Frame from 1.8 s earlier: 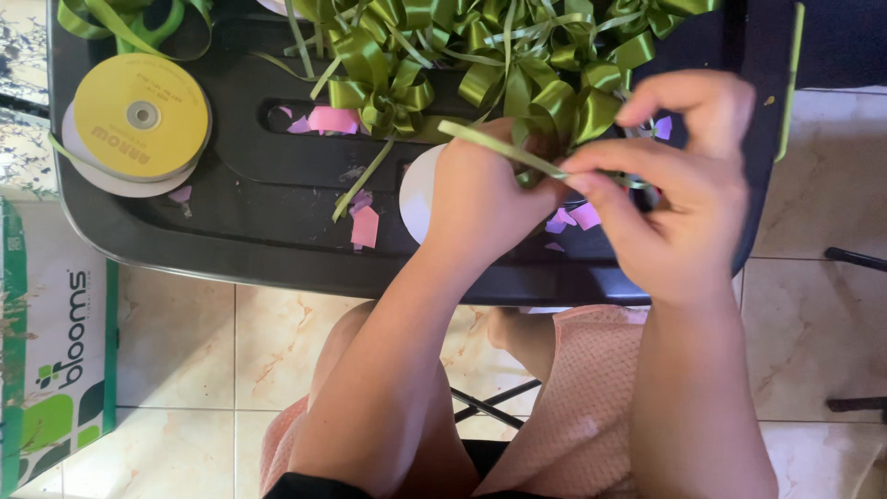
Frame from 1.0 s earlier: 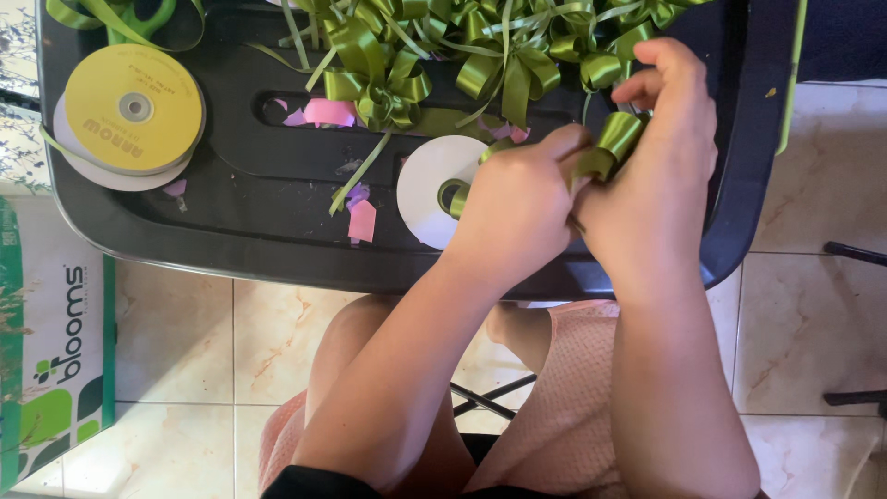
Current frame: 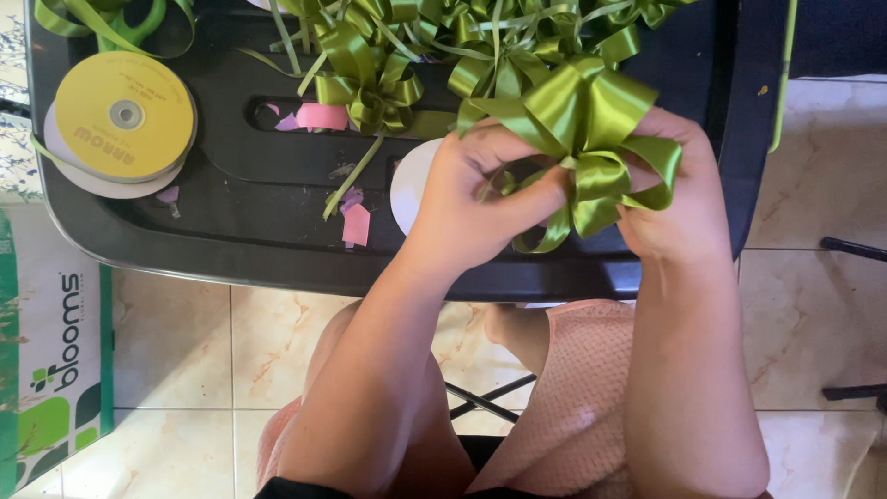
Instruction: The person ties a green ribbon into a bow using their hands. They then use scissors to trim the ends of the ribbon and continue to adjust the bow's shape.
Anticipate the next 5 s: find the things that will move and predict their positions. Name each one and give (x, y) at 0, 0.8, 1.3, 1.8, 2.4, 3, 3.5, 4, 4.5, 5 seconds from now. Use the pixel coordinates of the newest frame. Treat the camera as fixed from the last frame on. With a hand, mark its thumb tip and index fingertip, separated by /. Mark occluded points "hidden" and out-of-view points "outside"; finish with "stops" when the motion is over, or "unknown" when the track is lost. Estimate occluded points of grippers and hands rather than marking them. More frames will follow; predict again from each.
green satin ribbon bow: (582, 150) (514, 145) (515, 143) (496, 125) (511, 128) (498, 126) (484, 129) (508, 157) (511, 148) (526, 173)
thin green ribbon strip: (568, 164) (508, 140) (562, 120) (559, 166) (602, 149) (584, 144) (578, 156) (591, 185) (590, 191) (547, 185)
left hand: (574, 172)/(587, 159) (508, 167)/(521, 134) (529, 159)/(531, 143) (491, 134)/(488, 138) (503, 137)/(500, 154) (491, 130)/(472, 151) (482, 129)/(493, 118) (510, 166)/(508, 169) (511, 157)/(520, 152) (538, 189)/(543, 188)
right hand: (577, 156)/(579, 136) (528, 153)/(536, 120) (582, 115)/(583, 113) (586, 117)/(575, 88) (623, 115)/(602, 121) (613, 146)/(620, 160) (624, 110)/(626, 132) (567, 153)/(563, 160) (573, 159)/(562, 161) (556, 148)/(544, 158)

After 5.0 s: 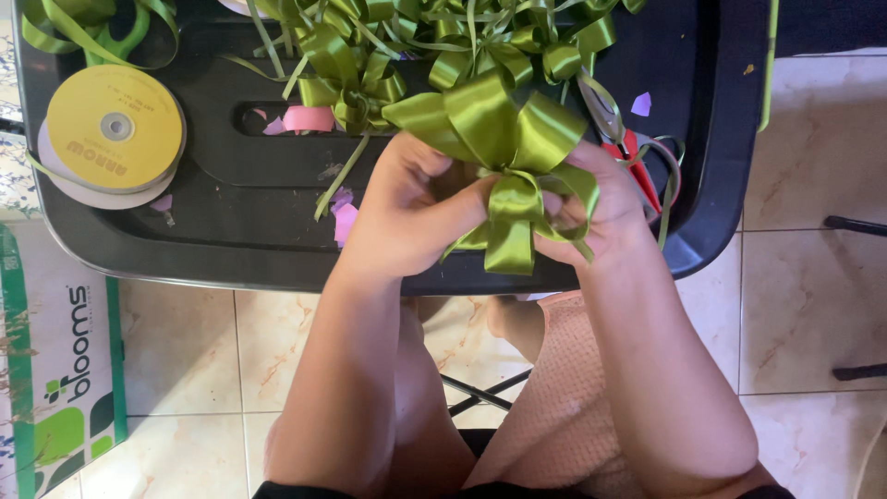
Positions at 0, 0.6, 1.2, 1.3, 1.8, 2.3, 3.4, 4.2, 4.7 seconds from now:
green satin ribbon bow: (506, 166) (498, 190) (481, 164) (474, 151) (512, 176) (490, 180) (504, 187) stops
thin green ribbon strip: (527, 177) (558, 143) (565, 102) (565, 95) (556, 83) (549, 118) (544, 132) (568, 146) (574, 136)
left hand: (512, 181)/(518, 181) (500, 200)/(453, 222) (480, 176)/(479, 182) (474, 162)/(482, 153) (520, 178)/(538, 161) (492, 193)/(497, 140) (511, 197)/(529, 172) (513, 200)/(535, 160) (516, 205)/(542, 163)
right hand: (538, 140)/(526, 151) (574, 108)/(578, 134) (616, 77)/(611, 58) (622, 88)/(683, 13) (558, 120)/(571, 113) (546, 143)/(563, 144) (541, 146)/(548, 157) (590, 132)/(590, 143) (568, 106)/(545, 139)

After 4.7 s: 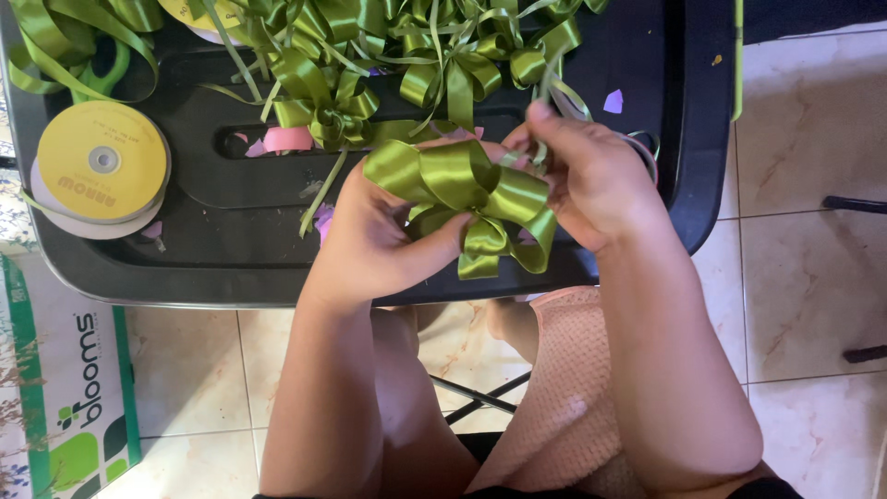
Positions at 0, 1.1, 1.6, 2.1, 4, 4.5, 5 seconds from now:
green satin ribbon bow: (468, 200) (470, 197) (478, 189) (462, 193) (475, 116) (492, 130) (500, 159)
thin green ribbon strip: (538, 139) (521, 150) (547, 142) (532, 169) (561, 187) (585, 205) (649, 280)
left hand: (479, 212)/(500, 169) (478, 201)/(498, 159) (485, 198)/(491, 206) (464, 218)/(478, 173) (496, 144)/(524, 131) (529, 160)/(555, 145) (529, 203)/(565, 194)
right hand: (535, 109)/(516, 142) (531, 160)/(519, 168) (569, 148)/(564, 121) (544, 171)/(528, 161) unknown

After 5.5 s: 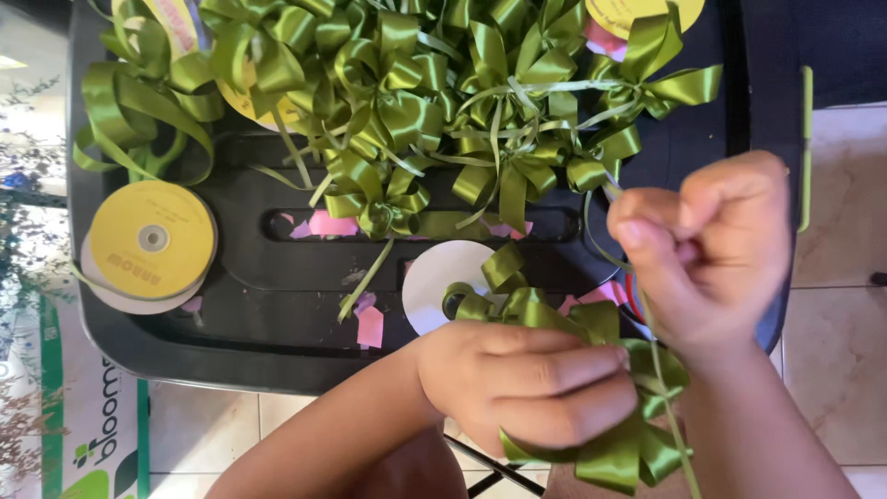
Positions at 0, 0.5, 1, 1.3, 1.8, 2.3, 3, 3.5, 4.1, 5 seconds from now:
green satin ribbon bow: (596, 388) (602, 390) (598, 401) (615, 386) (576, 333) (502, 265) (486, 233) (485, 279) (507, 271) (504, 266)
thin green ribbon strip: (657, 360) (609, 305) (595, 296) (594, 300) (595, 304) (547, 237) (490, 225) (505, 281) (517, 256) (508, 239)
left hand: (591, 434)/(622, 399) (582, 381)/(602, 363) (591, 377)/(586, 361) (605, 370)/(613, 351) (554, 347)/(567, 317) (447, 315)/(465, 281) (410, 215)/(444, 227) (408, 234)/(419, 278) (505, 275)/(514, 281) (486, 253)/(507, 190)
right hand: (637, 218)/(695, 226) (596, 193)/(634, 207) (574, 207)/(611, 217) (557, 210)/(592, 225) (583, 185)/(608, 205) (576, 202)/(582, 209) (639, 188)/(635, 226) (620, 229)/(634, 268) (550, 289)/(499, 260) (521, 249)/(522, 273)

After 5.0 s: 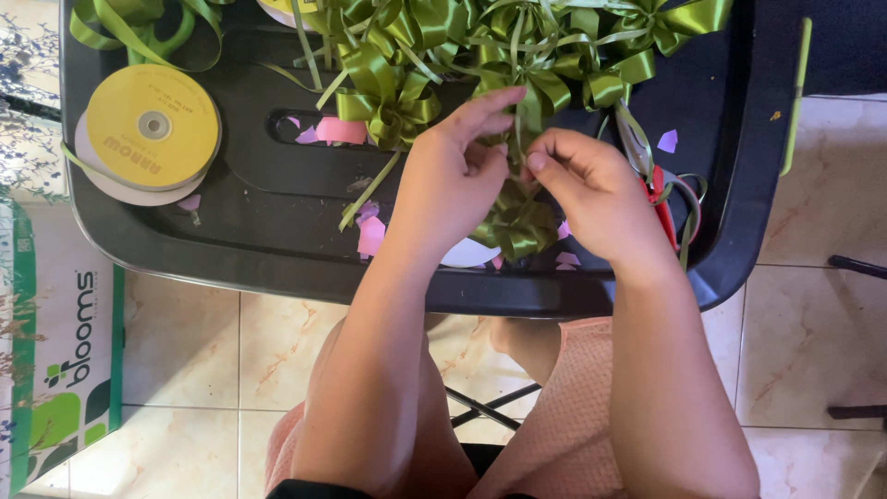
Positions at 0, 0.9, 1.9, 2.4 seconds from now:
green satin ribbon bow: (513, 173) (488, 165) (503, 168) (495, 77)
thin green ribbon strip: (520, 146) (488, 167) (498, 162) hidden
left hand: (497, 158)/(525, 93) (377, 146)/(377, 126) (489, 162)/(495, 156) (391, 130)/(415, 131)
right hand: (531, 158)/(530, 182) (581, 184)/(565, 187) (509, 186)/(512, 157) (581, 147)/(588, 88)

